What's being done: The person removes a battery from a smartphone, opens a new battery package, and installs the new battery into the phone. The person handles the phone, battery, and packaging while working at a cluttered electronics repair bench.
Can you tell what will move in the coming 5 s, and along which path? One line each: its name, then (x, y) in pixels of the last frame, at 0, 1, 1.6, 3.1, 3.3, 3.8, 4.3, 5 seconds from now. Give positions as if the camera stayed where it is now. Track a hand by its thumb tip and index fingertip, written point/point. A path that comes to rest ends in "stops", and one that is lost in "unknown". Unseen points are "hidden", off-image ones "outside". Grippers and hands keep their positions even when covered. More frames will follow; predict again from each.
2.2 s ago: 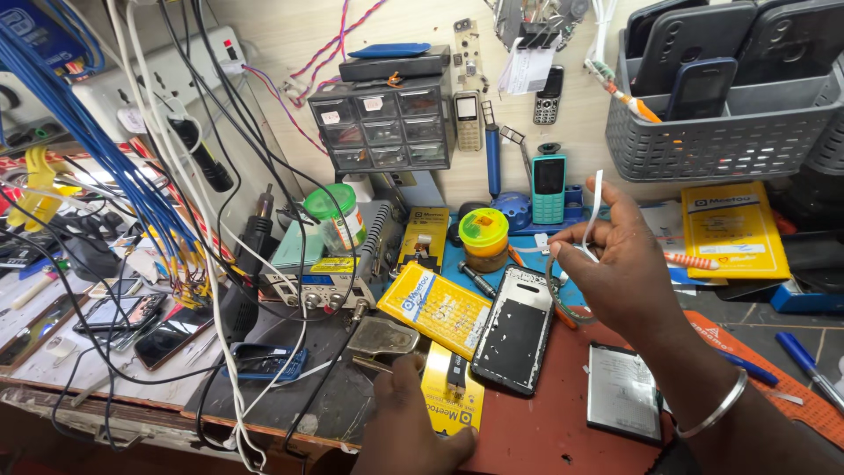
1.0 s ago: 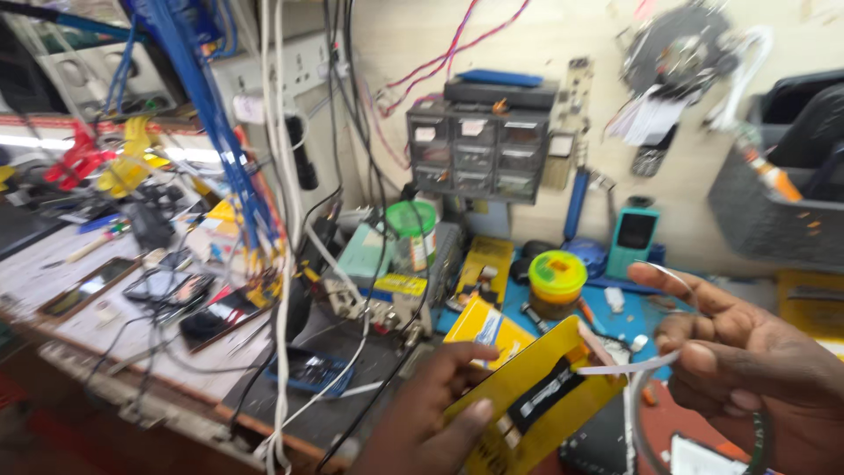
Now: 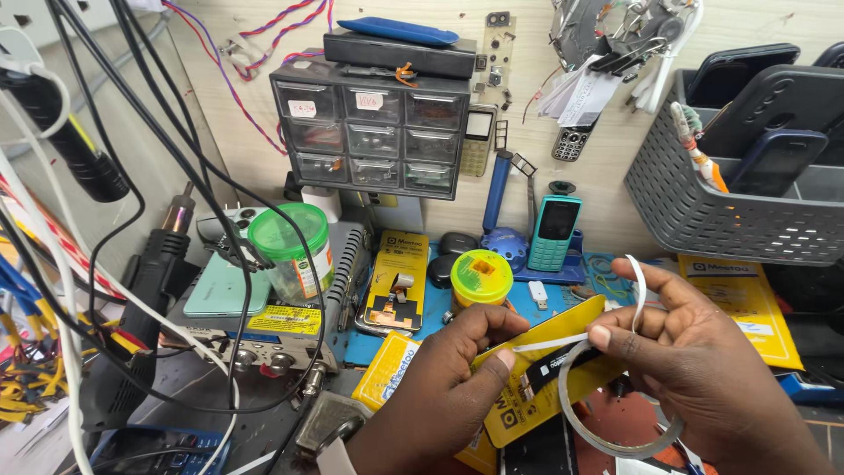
replacement phone screen with yellow backing: (543, 372) (813, 361) outside outside outside outside outside outside
thin roll of white adhesive tape: (620, 396) outside outside outside hidden hidden hidden hidden
left hand: (509, 358)/(524, 335) (770, 352)/(753, 318) (832, 403)/(824, 375) (830, 464)/(756, 387) outside/(841, 422) outside outside outside
right hand: (612, 333)/(629, 281) outside outside outside outside outside outside outside

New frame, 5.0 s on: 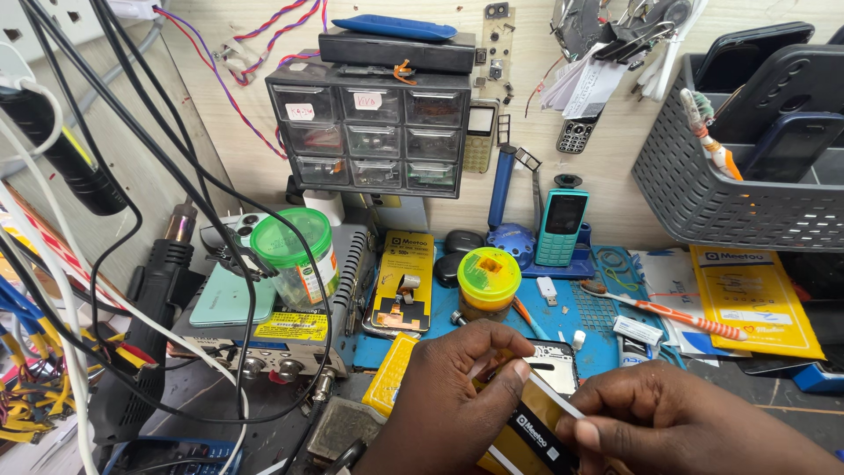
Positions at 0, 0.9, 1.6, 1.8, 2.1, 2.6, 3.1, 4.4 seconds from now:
replacement phone screen with yellow backing: (534, 425) (522, 379) (523, 374) (511, 366) (511, 369) (498, 371) (492, 370) (537, 364)
thin roll of white adhesive tape: hidden hidden (672, 462) (661, 460) (664, 458) (628, 451) (625, 457) (673, 449)
left hand: (524, 375)/(526, 362) (489, 317)/(491, 310) (488, 314)/(494, 305) (472, 308)/(476, 301) (474, 311)/(476, 303) (477, 333)/(475, 301) (467, 326)/(465, 301) (516, 329)/(507, 300)
right hand: (582, 427)/(574, 447) (610, 390)/(618, 394) (647, 372)/(659, 399) (610, 383)/(624, 408) (615, 375)/(629, 398) (637, 354)/(630, 385) (631, 357)/(629, 391) (663, 366)/(672, 393)

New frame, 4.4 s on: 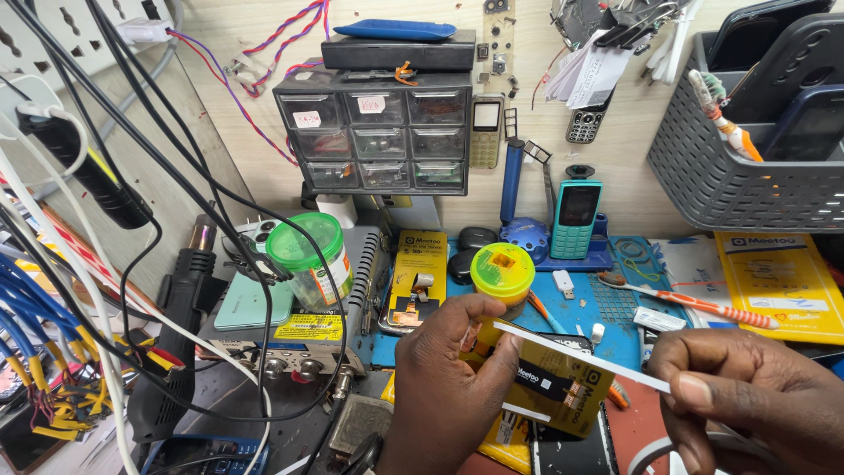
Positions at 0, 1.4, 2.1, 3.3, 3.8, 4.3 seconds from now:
replacement phone screen with yellow backing: (534, 377) (622, 387) (621, 384) hidden hidden outside
thin roll of white adhesive tape: (690, 463) (758, 457) (769, 463) hidden hidden hidden
left hand: (511, 340)/(501, 309) (596, 337)/(579, 314) (579, 337)/(592, 317) unknown
right hand: (675, 373)/(688, 401) (691, 386)/(707, 406) (699, 390)/(717, 411) unknown

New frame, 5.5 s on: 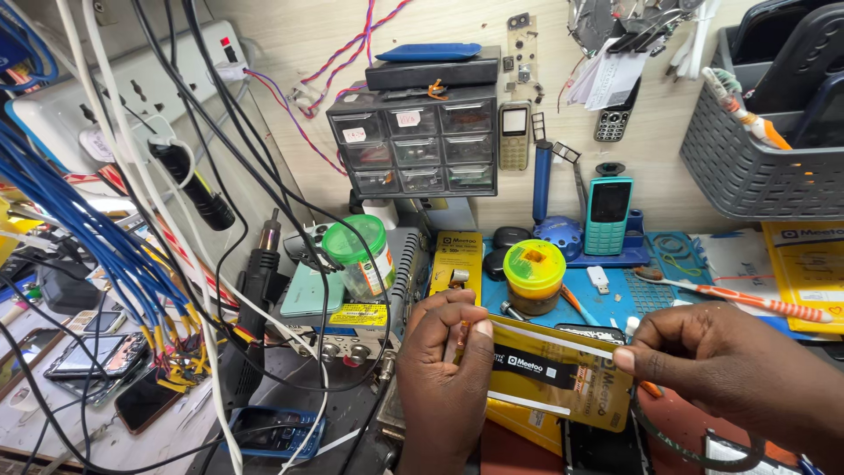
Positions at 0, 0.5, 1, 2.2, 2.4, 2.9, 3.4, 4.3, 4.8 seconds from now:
replacement phone screen with yellow backing: (541, 369) (532, 373) (532, 364) (516, 334) (512, 333) (505, 330) (515, 318) (593, 337) (590, 347)
thin roll of white adhesive tape: (694, 422) (678, 417) (674, 406) (646, 371) (642, 369) (637, 365) hidden hidden hidden
left hand: (486, 328)/(484, 318) (472, 324)/(471, 309) (473, 317)/(470, 303) (468, 290)/(460, 278) (466, 287)/(457, 279) (457, 284)/(436, 270) (480, 287)/(465, 253) (589, 294)/(584, 298) (592, 291)/(582, 299)
right hand: (622, 354)/(648, 380) (598, 361)/(637, 386) (595, 352)/(637, 383) (580, 324)/(620, 353) (573, 321)/(610, 354) (561, 323)/(600, 348) (574, 297)/(598, 309) (601, 308)/(615, 309) (611, 318)/(608, 304)

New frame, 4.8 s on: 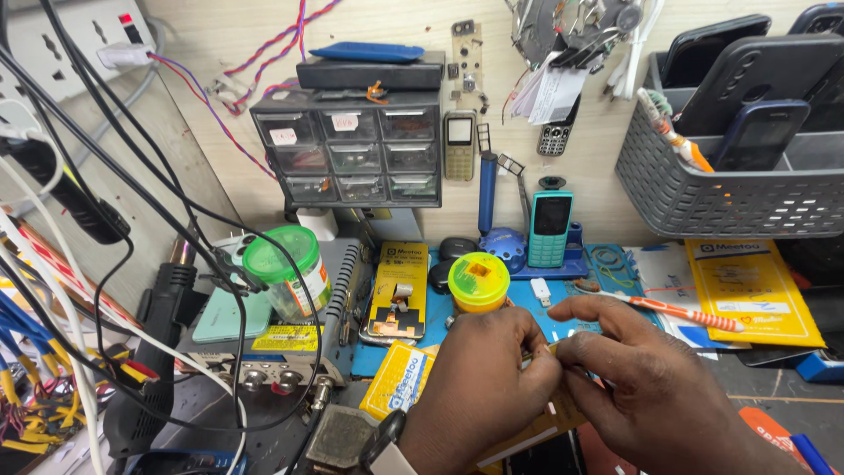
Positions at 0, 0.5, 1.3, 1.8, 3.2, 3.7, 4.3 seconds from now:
replacement phone screen with yellow backing: (543, 416) (487, 348) (545, 275) (546, 263) (521, 253) (522, 245) (525, 241)
left hand: (545, 352)/(534, 359) (471, 279)/(479, 287) (517, 291)/(519, 263) (530, 299)/(536, 266) (510, 277)/(510, 261) (507, 273)/(508, 255) (510, 271)/(512, 253)
right hand: (564, 379)/(561, 363) (615, 324)/(623, 301) (579, 295)/(565, 275) (577, 280)/(565, 263) (568, 277)/(567, 246) (573, 272)/(568, 243) (574, 273)/(560, 257)

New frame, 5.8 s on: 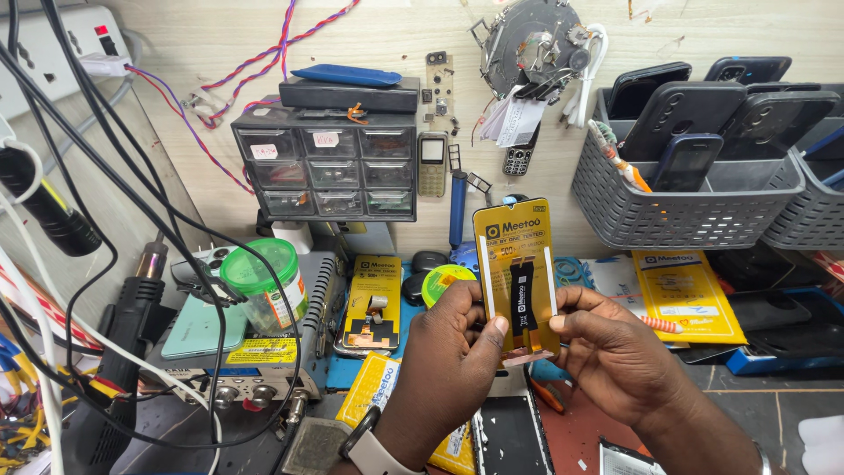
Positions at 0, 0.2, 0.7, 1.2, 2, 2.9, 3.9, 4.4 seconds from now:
replacement phone screen with yellow backing: (518, 281) (519, 282) (516, 282) (521, 286) (519, 290) (514, 302) (478, 294) (482, 299)
left hand: (502, 322)/(504, 302) (504, 321)/(505, 300) (501, 318)/(503, 298) (506, 326)/(506, 310) (504, 331)/(505, 311) (505, 340)/(506, 321) (492, 329)/(475, 292) (495, 335)/(480, 303)
right hand: (559, 319)/(549, 304) (558, 320)/(547, 304) (561, 317)/(544, 303) (560, 323)/(548, 309) (563, 326)/(546, 312) (558, 341)/(559, 331) (521, 370)/(525, 345) (521, 371)/(520, 354)

